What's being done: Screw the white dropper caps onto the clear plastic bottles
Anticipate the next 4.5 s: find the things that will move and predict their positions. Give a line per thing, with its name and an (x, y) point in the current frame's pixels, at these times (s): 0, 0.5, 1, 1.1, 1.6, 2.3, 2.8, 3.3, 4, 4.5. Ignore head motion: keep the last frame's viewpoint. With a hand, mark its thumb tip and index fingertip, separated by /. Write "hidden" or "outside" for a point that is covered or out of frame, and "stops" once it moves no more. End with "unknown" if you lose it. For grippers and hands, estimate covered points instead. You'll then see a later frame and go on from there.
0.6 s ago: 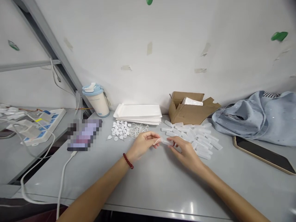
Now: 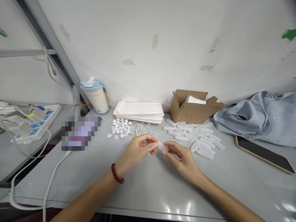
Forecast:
clear plastic bottle: (162, 147) (163, 151) (163, 152) (162, 153) (161, 154) (164, 153) (163, 155) (163, 153) (164, 152) (166, 153)
white plastic cap tether: (153, 147) (150, 142) (151, 144) (150, 145) (153, 149) (161, 141) (162, 139) (161, 140) (161, 138) (164, 135)
left hand: (160, 144)/(158, 143) (156, 142)/(156, 144) (157, 145)/(159, 149) (158, 145)/(158, 149) (159, 147)/(161, 152) (161, 145)/(162, 147) (161, 148)/(162, 152) (161, 146)/(161, 148) (159, 150)/(162, 150) (166, 163)/(169, 145)
right hand: (164, 152)/(163, 146) (165, 157)/(162, 150) (166, 158)/(161, 151) (165, 159)/(160, 152) (163, 162)/(157, 146) (165, 158)/(160, 145) (164, 158)/(158, 147) (164, 156)/(160, 148) (164, 152)/(160, 147) (167, 149)/(160, 144)

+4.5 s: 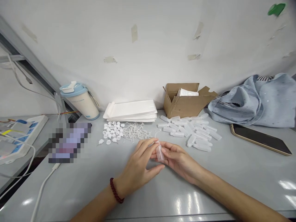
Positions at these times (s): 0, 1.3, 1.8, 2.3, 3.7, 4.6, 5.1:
clear plastic bottle: (160, 153) (91, 163) (93, 163) (94, 161) stops
white plastic cap tether: (156, 134) (99, 148) (100, 149) (102, 146) stops
clear plastic bottle: hidden hidden hidden hidden (167, 137) (161, 142) (161, 147)
white plastic cap tether: hidden hidden hidden hidden (140, 133) (149, 139) (152, 142)
left hand: (161, 163)/(162, 145) (91, 168)/(103, 153) (91, 168)/(102, 153) (97, 158)/(104, 144) (141, 132)/(144, 133) (151, 140)/(155, 142) (154, 143)/(159, 142)
right hand: (160, 149)/(153, 145) (158, 152)/(155, 155) (159, 150)/(157, 153) (162, 146)/(161, 151) (173, 139)/(164, 134) (164, 146)/(161, 135) (163, 152)/(158, 137)

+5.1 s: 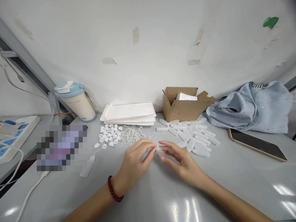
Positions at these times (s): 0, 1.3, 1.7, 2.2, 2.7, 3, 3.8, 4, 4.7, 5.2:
clear plastic bottle: (160, 152) (162, 154) (164, 156) (163, 157) (161, 156) (160, 156) (163, 153) (162, 159) (94, 173) (91, 172)
white plastic cap tether: (152, 147) (153, 145) (152, 144) (155, 143) (157, 141) (157, 141) (163, 137) (161, 138) (104, 155) (102, 153)
left hand: (153, 148)/(159, 148) (158, 151)/(158, 152) (159, 151)/(163, 154) (161, 153)/(161, 155) (159, 153)/(159, 153) (159, 154)/(159, 153) (162, 161)/(165, 152) (159, 162)/(163, 152) (94, 180)/(97, 164) (89, 176)/(96, 163)
right hand: (162, 158)/(157, 142) (159, 161)/(160, 147) (158, 163)/(159, 148) (158, 165)/(158, 149) (161, 163)/(157, 148) (160, 164)/(155, 149) (160, 158)/(160, 151) (161, 156)/(158, 151) (163, 152)/(158, 151) (164, 152)/(159, 152)

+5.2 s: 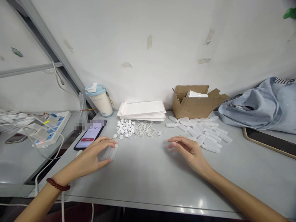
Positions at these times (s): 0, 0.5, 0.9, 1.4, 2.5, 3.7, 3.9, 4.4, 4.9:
clear plastic bottle: hidden hidden hidden hidden (186, 138) (170, 149) (172, 149) (173, 148) (173, 146)
white plastic cap tether: hidden hidden hidden hidden (154, 129) (164, 133) (164, 132) (165, 132) (172, 132)
left hand: (111, 158)/(116, 148) (110, 156)/(116, 145) (143, 130)/(148, 129) (155, 144)/(163, 141) (152, 135)/(156, 126) (163, 146)/(172, 144) (164, 149)/(174, 145) (163, 153)/(174, 149) (162, 150)/(173, 142)
right hand: (173, 142)/(169, 143) (174, 141)/(170, 142) (180, 135)/(176, 135) (185, 137)/(177, 135) (191, 140)/(183, 140) (170, 148)/(166, 141) (171, 147)/(166, 140) (171, 145)/(167, 141) (172, 143)/(170, 141)

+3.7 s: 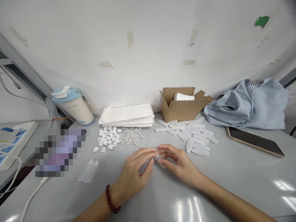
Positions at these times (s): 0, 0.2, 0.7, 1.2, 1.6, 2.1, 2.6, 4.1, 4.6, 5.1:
clear plastic bottle: (160, 160) (161, 161) (162, 159) (162, 157) (164, 157) (161, 163) (155, 166) hidden hidden (97, 172)
white plastic cap tether: (152, 144) (152, 142) (153, 142) (161, 140) (159, 143) (156, 141) (154, 145) hidden hidden hidden
left hand: (151, 160)/(161, 157) (153, 163)/(163, 158) (151, 167)/(163, 162) (151, 163)/(162, 154) (153, 166)/(164, 160) (162, 170)/(161, 152) (152, 168)/(156, 153) (123, 155)/(132, 149) (131, 147)/(139, 146) (133, 148)/(138, 144)
right hand: (160, 160)/(156, 150) (160, 159)/(155, 150) (161, 156)/(156, 151) (162, 154)/(160, 150) (163, 152)/(160, 150) (160, 154)/(159, 155) (162, 154)/(161, 155) (166, 146)/(166, 150) (169, 142)/(163, 135) (161, 144)/(160, 137)

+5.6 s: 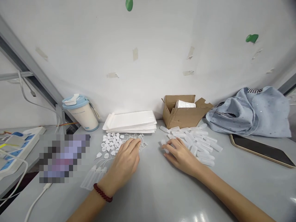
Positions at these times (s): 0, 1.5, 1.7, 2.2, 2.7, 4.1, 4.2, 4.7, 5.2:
clear plastic bottle: (166, 146) (163, 161) (160, 165) (156, 167) (163, 179) (163, 174) (163, 174) (162, 174) (164, 176)
white plastic cap tether: hidden (149, 159) (148, 162) (149, 160) (153, 172) (160, 154) (158, 154) (161, 156) (158, 152)
clear plastic bottle: (164, 142) (159, 147) stops
left hand: (137, 151)/(143, 143) (148, 161)/(151, 163) (153, 161)/(155, 162) (156, 162)/(160, 164) (155, 165)/(161, 162) (163, 179)/(160, 157) (163, 180)/(160, 158) (161, 176)/(162, 158) (160, 175)/(165, 162)
right hand: (167, 153)/(162, 149) (165, 164)/(160, 162) (163, 168)/(157, 165) (160, 170)/(154, 170) (162, 169)/(155, 164) (163, 165)/(154, 163) (163, 165)/(154, 164) (159, 169)/(151, 163) (161, 171)/(150, 165)

